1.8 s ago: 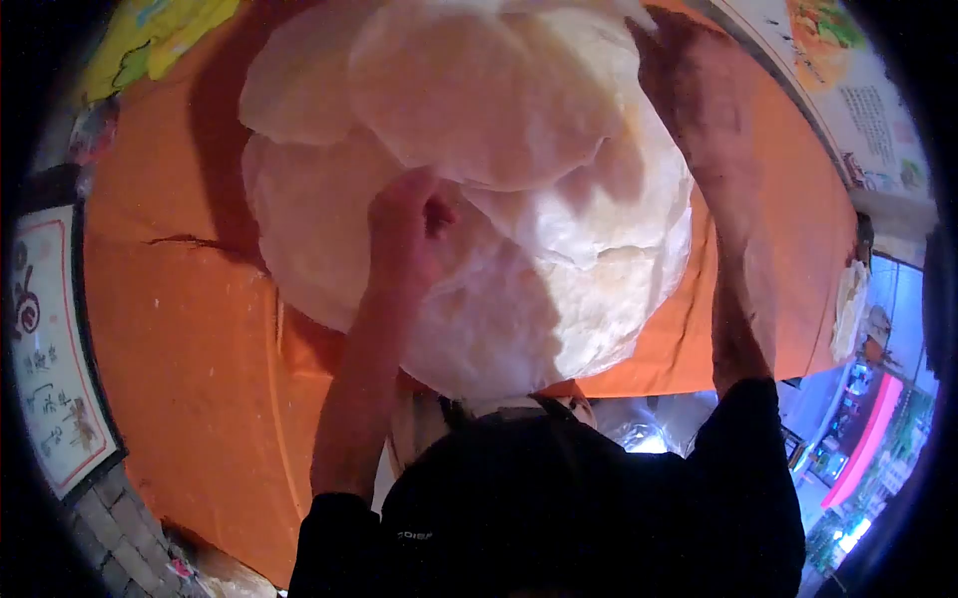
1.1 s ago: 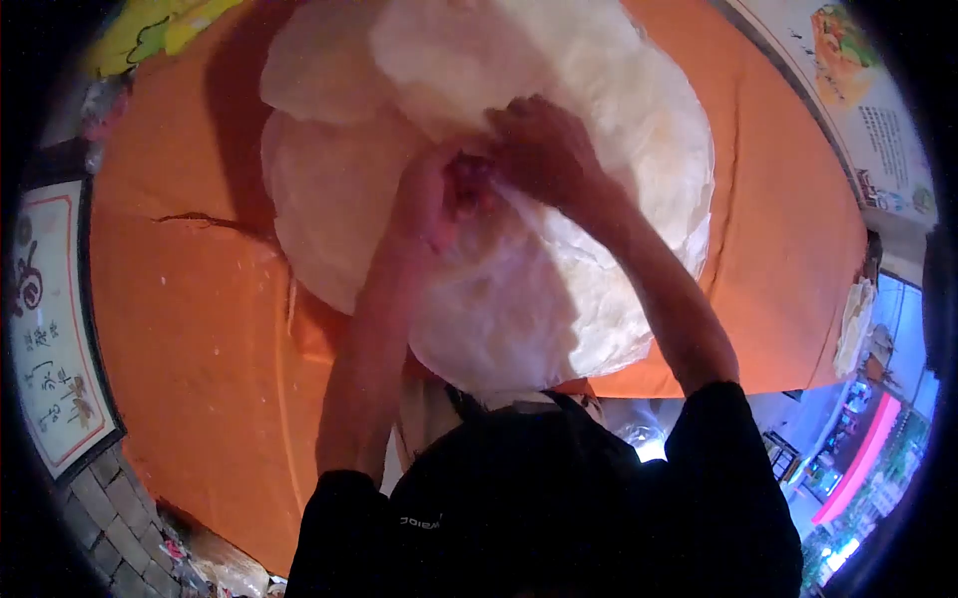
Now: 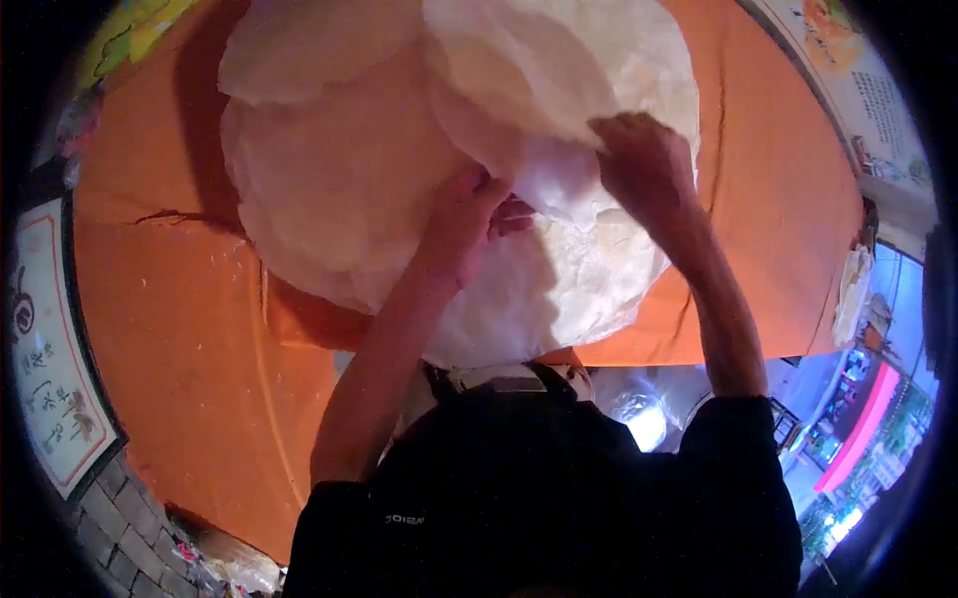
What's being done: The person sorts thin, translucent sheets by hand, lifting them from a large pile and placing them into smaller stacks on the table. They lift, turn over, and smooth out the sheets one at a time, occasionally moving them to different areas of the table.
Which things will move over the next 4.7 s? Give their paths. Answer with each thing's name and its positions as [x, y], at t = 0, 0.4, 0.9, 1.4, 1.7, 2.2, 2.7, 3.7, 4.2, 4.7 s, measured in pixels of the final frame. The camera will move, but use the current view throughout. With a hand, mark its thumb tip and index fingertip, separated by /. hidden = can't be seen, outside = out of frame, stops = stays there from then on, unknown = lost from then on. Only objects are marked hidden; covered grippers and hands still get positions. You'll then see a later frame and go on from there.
stack of thin translucent round sheets: [554, 60] [565, 93] [625, 35] [794, 101] [617, 22] [497, 86] [488, 93] [512, 90] [474, 51] [353, 122]
left hand: [505, 177]/[519, 176] [512, 163]/[532, 152] [369, 90]/[395, 85] [448, 63]/[448, 61] [540, 203]/[546, 201] [459, 192]/[470, 181] [433, 203]/[459, 212] [454, 195]/[470, 202] [417, 241]/[424, 235] [309, 263]/[312, 246]
right hand: [611, 148]/[605, 139] [566, 221]/[579, 150] [681, 130]/[670, 103] [826, 113]/[821, 70] [627, 85]/[607, 54] [555, 207]/[527, 173] [500, 213]/[503, 157] [493, 226]/[493, 181] [606, 125]/[594, 108] [444, 172]/[410, 153]

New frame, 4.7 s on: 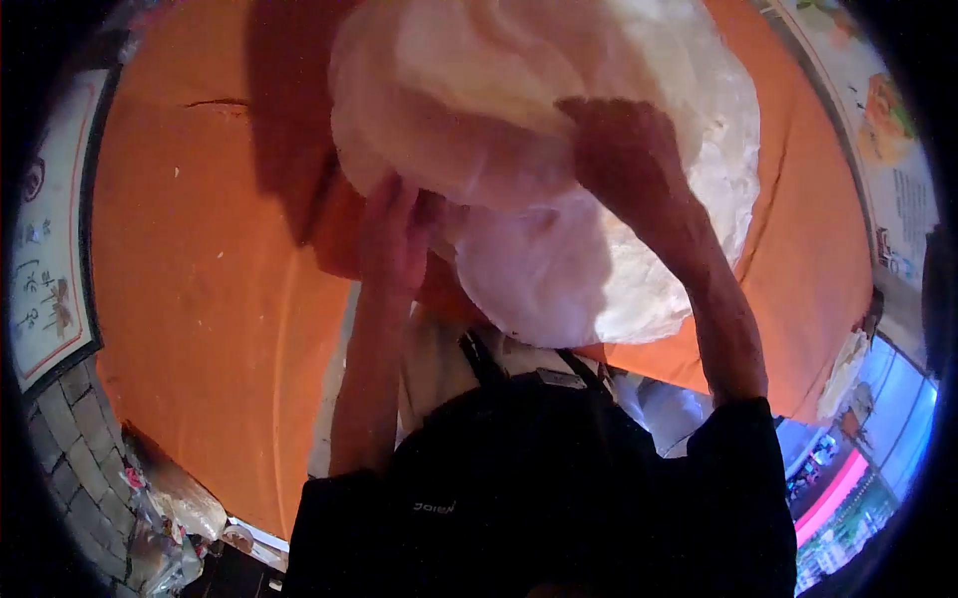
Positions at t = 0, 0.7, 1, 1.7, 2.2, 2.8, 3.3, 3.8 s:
stack of thin translucent round sheets: [524, 63] [482, 74] [517, 43] [501, 134] [488, 137] [406, 99] [476, 157] [523, 176]
left hand: [410, 183]/[412, 169] [443, 132]/[454, 123] [479, 216]/[496, 204] [486, 270]/[493, 243] [503, 307]/[498, 260] [272, 209]/[287, 157] [330, 201]/[333, 178] [349, 186]/[337, 171]
right hand: [596, 139]/[565, 111] [457, 172]/[475, 125] [614, 112]/[620, 117] [485, 247]/[488, 230] [430, 262]/[444, 208] [684, 43]/[656, 37] [623, 185]/[610, 163] [670, 201]/[665, 172]

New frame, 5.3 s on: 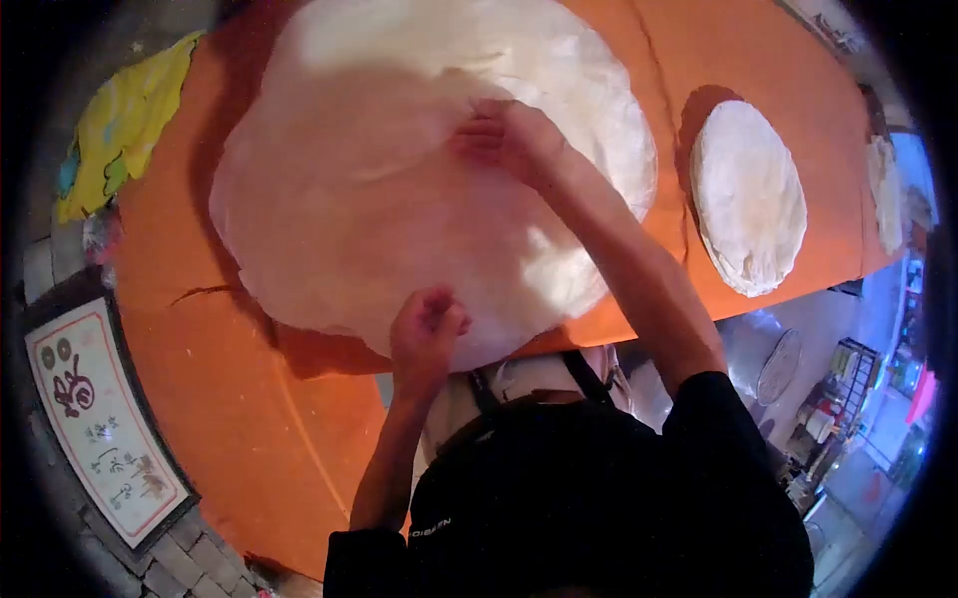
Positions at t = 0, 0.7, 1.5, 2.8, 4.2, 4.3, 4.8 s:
stack of thin translucent round sheets: hidden [448, 221] [445, 234] [488, 183] [413, 207] [430, 202] [354, 105]
left hand: [454, 306]/[451, 293] [318, 259]/[350, 232] [356, 262]/[366, 255] [337, 291]/[355, 279] [349, 269]/[392, 263] [345, 265]/[383, 257] [314, 217]/[330, 218]
right hand: [474, 100]/[463, 113] [583, 206]/[581, 212] [476, 301]/[508, 237] [549, 267]/[551, 252] [442, 321]/[443, 289] [500, 276]/[502, 247] [414, 145]/[408, 138]

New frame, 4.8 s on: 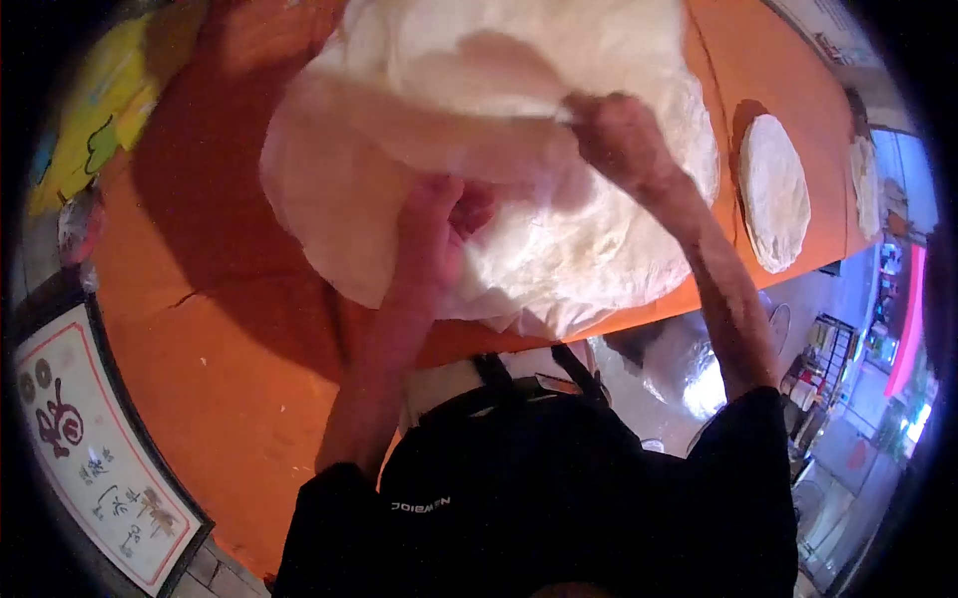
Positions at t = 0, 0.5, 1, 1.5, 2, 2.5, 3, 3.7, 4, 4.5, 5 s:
stack of thin translucent round sheets: [516, 63] [454, 64] [435, 45] [457, 37] [469, 47] outside outside [394, 185] [408, 199] [742, 49] [482, 109]
left hand: [453, 178]/[468, 182] [447, 161]/[469, 168] [435, 144]/[456, 140] [428, 140]/[444, 147] [461, 115]/[464, 133] [427, 124]/[443, 131] [329, 265]/[320, 256] [350, 292]/[374, 268] [328, 284]/[358, 261] [373, 261]/[381, 250] [441, 223]/[449, 216]
right hand: [588, 119]/[576, 111] [492, 148]/[493, 144] [551, 90]/[537, 74] [547, 93]/[539, 88] [503, 131]/[499, 99] outside [597, 50]/[586, 30] [427, 290]/[424, 280] [416, 313]/[413, 281] [658, 60]/[640, 21] [538, 186]/[537, 180]

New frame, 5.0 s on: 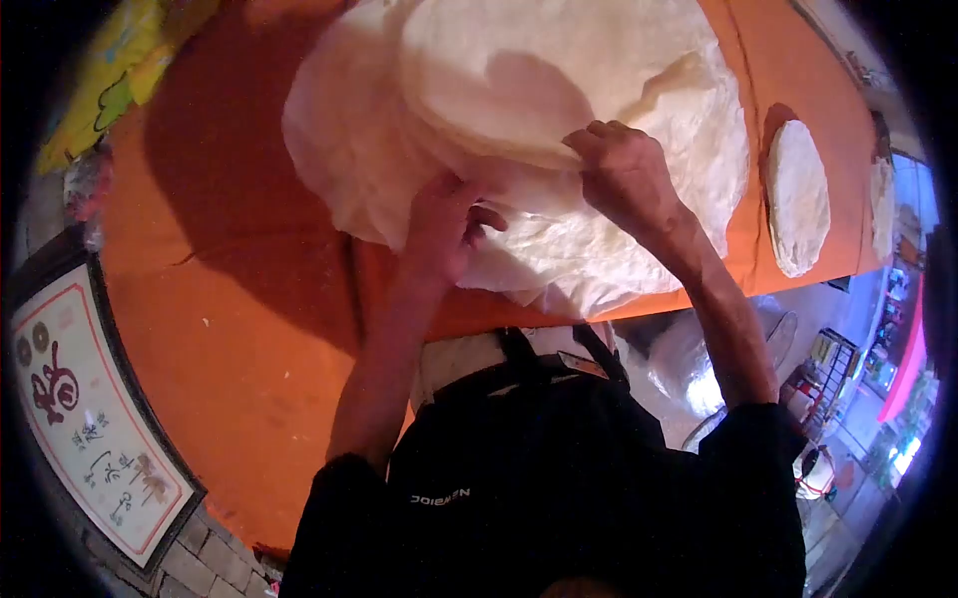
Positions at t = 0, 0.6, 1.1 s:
stack of thin translucent round sheets: [531, 72] [542, 45] [564, 27]
left hand: [478, 184]/[486, 178] [462, 195]/[472, 193] [467, 165]/[471, 163]
right hand: [582, 156]/[582, 150] [648, 87]/[646, 82] [677, 62]/[689, 57]

